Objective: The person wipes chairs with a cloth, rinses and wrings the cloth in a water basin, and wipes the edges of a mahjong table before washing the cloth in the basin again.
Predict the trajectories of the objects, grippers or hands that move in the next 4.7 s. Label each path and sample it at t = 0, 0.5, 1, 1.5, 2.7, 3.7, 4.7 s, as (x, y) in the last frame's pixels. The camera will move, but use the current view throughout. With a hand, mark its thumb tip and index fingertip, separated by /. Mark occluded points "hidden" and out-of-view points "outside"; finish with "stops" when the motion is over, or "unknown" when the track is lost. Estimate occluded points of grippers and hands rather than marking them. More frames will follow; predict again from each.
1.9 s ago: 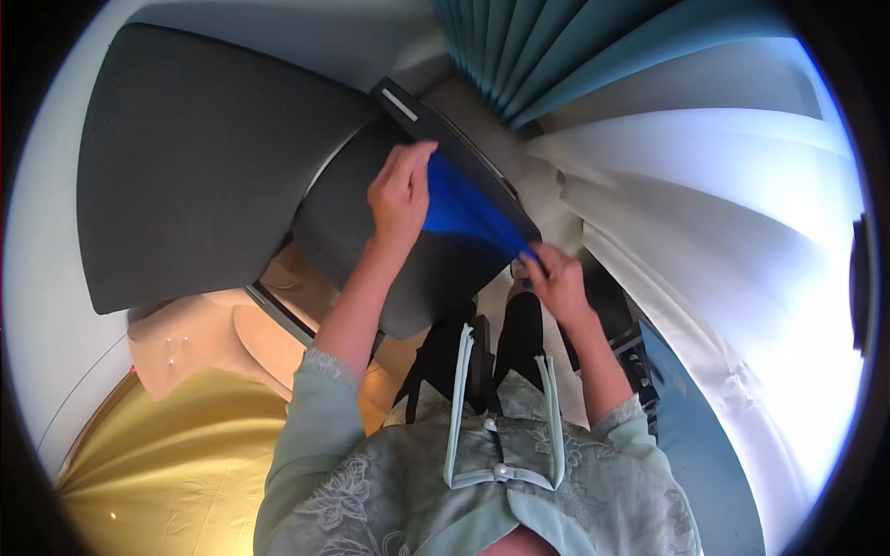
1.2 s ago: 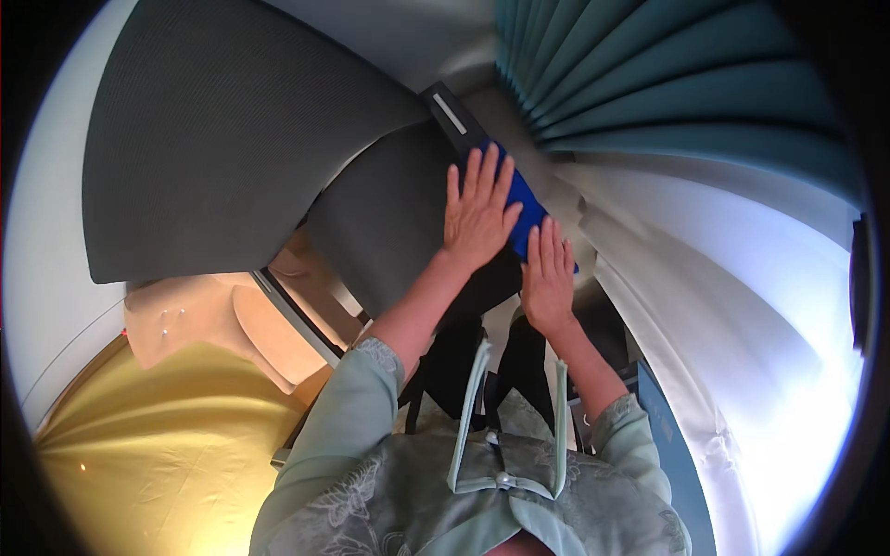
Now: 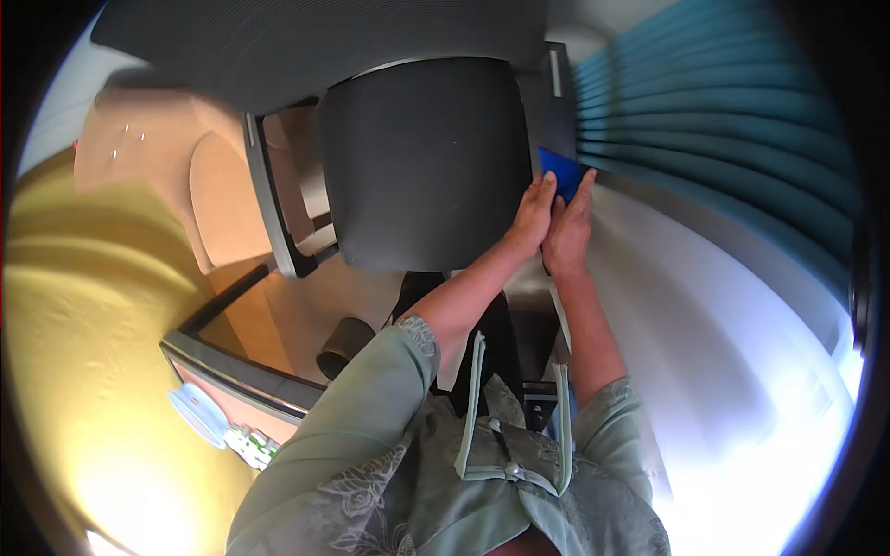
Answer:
blue cloth: (560, 172) (537, 300) (466, 137) (461, 210) (410, 95) (416, 266) (372, 211)
left hand: (551, 175)/(563, 170) (530, 298)/(522, 305) (444, 141)/(442, 128) (452, 206)/(459, 200) (368, 208)/(344, 195) (356, 271)/(358, 263) (353, 272)/(336, 247)
right hand: (556, 198)/(589, 172) (538, 325)/(540, 313) (490, 120)/(502, 101) (469, 214)/(469, 204) (411, 86)/(408, 71) (395, 289)/(389, 282) (385, 202)/(371, 193)

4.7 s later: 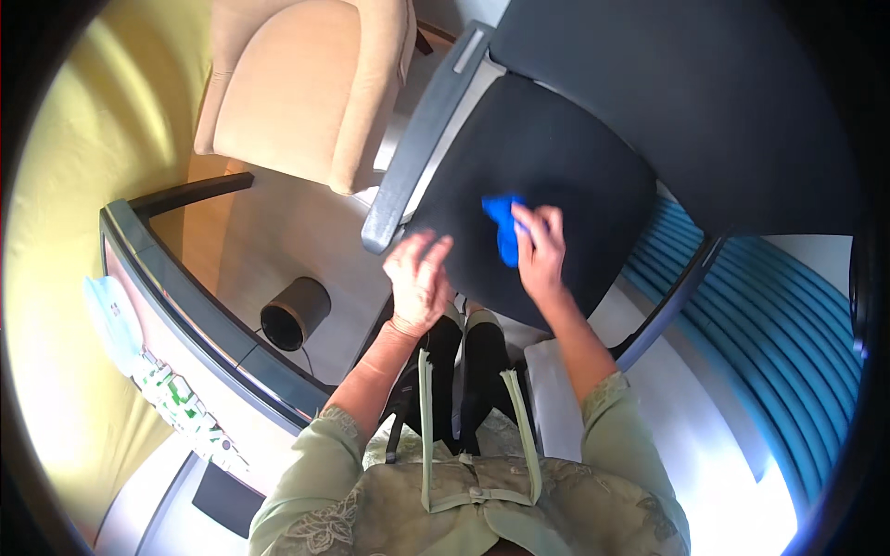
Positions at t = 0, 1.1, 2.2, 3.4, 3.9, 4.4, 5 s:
blue cloth: (506, 225) (451, 69) hidden outside (764, 192) (618, 113) (497, 171)
left hand: (435, 270)/(446, 237) (359, 227)/(390, 208) (415, 124)/(416, 103) unknown
right hand: (524, 225)/(521, 209) (453, 58)/(452, 44) unknown

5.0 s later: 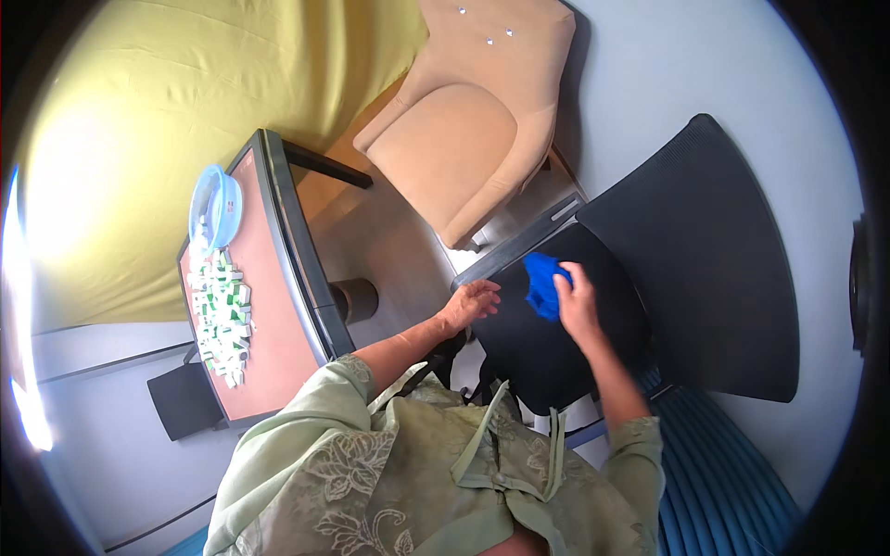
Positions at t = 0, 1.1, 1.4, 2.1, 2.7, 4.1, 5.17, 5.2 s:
blue cloth: (545, 284) (504, 127) (413, 189) (371, 182) (402, 92) (477, 162) (552, 132) (547, 145)
left hand: (494, 293)/(501, 289) (443, 183)/(428, 159) (403, 192)/(395, 173) (382, 191)/(384, 190) (382, 112)/(374, 99) (470, 176)/(471, 166) (541, 139)/(548, 126) (542, 145)/(549, 132)
right hand: (560, 276)/(564, 265) (507, 141)/(509, 123) (417, 202)/(413, 196) (379, 191)/(379, 187) (407, 106)/(399, 95) (491, 167)/(480, 157) (554, 144)/(552, 130) (551, 150)/(550, 138)

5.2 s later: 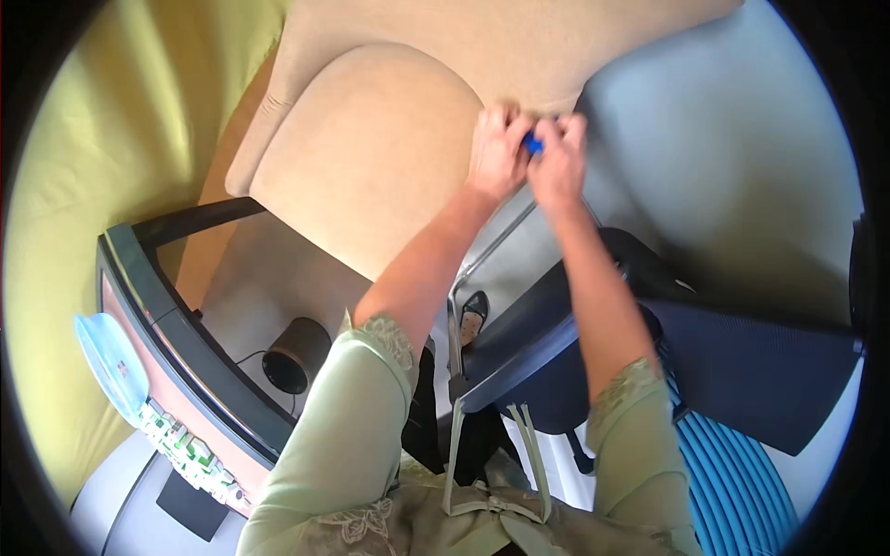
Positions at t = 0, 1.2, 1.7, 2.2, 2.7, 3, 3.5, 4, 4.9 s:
blue cloth: (533, 143) hidden hidden (568, 6) outside (446, 5) outside (551, 34) (446, 78)

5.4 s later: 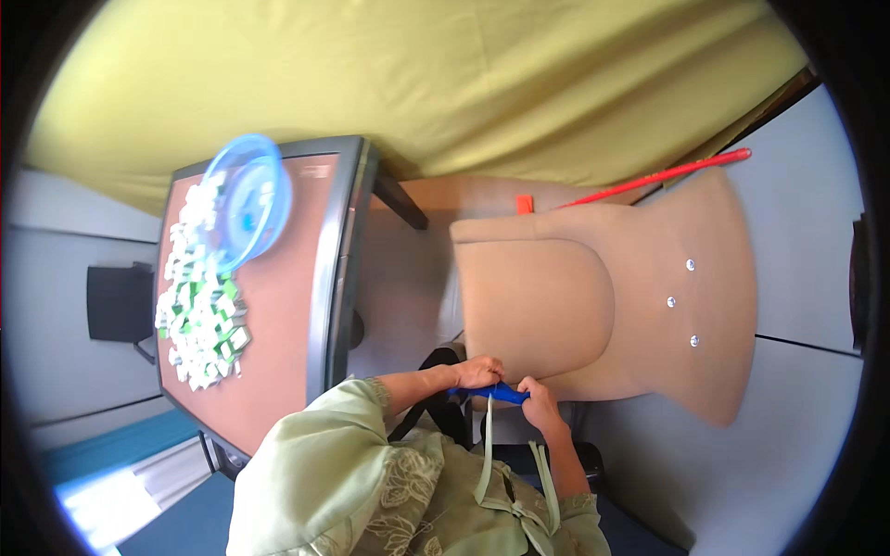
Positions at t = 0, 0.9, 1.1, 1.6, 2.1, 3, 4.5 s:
blue cloth: (501, 393) (401, 424) (343, 409) (257, 344) (223, 205) (273, 215) (274, 505)
translucent blue plastic basin: (245, 202) (245, 202) (245, 202) (245, 202) (245, 202) (260, 212) (256, 507)
left hand: (497, 383)/(501, 382) (385, 439)/(387, 423) (331, 423)/(339, 408) (239, 354)/(254, 341) (198, 270)/(210, 261) (275, 257)/(276, 250) (294, 540)/(290, 531)
right hand: (528, 393)/(524, 388) (457, 414)/(438, 410) (394, 384)/(372, 382) (240, 287)/(238, 281) (225, 164)/(220, 157) (304, 169)/(319, 173) (277, 484)/(273, 468)

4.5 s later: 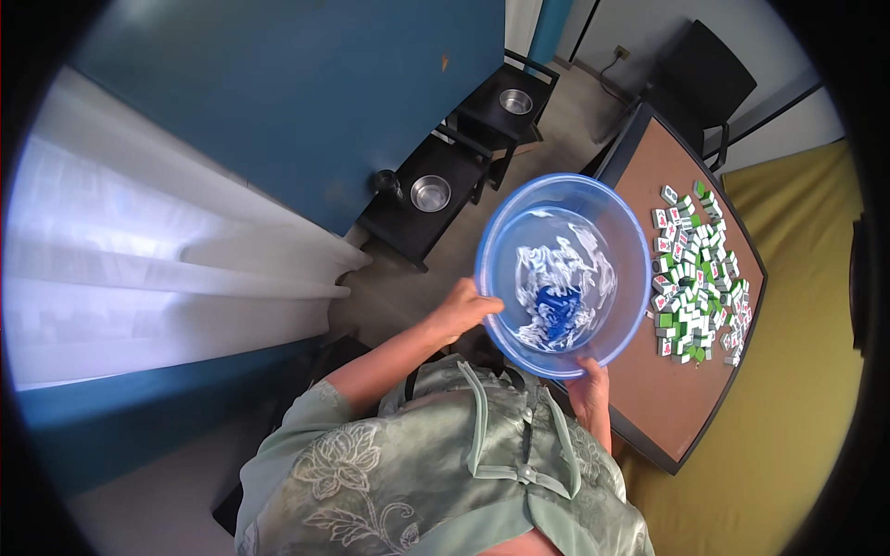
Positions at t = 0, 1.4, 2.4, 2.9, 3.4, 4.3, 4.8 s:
blue cloth: (556, 311) (474, 152) (529, 102) (544, 108) (534, 110) stops
translucent blue plastic basin: (563, 275) (465, 130) (510, 90) (530, 100) (521, 105) (523, 104) (525, 97)
left hand: (502, 305)/(511, 299) (401, 164)/(400, 145) (474, 121)/(457, 116) (501, 129)/(489, 126) (498, 137)/(485, 141) (498, 133)/(493, 137) (496, 132)/(493, 134)
right hand: (583, 359)/(586, 336) (499, 190)/(497, 184) (543, 133)/(538, 132) (563, 130)/(559, 130) (553, 131)/(549, 131) (553, 128)/(552, 132) (558, 126)/(569, 122)

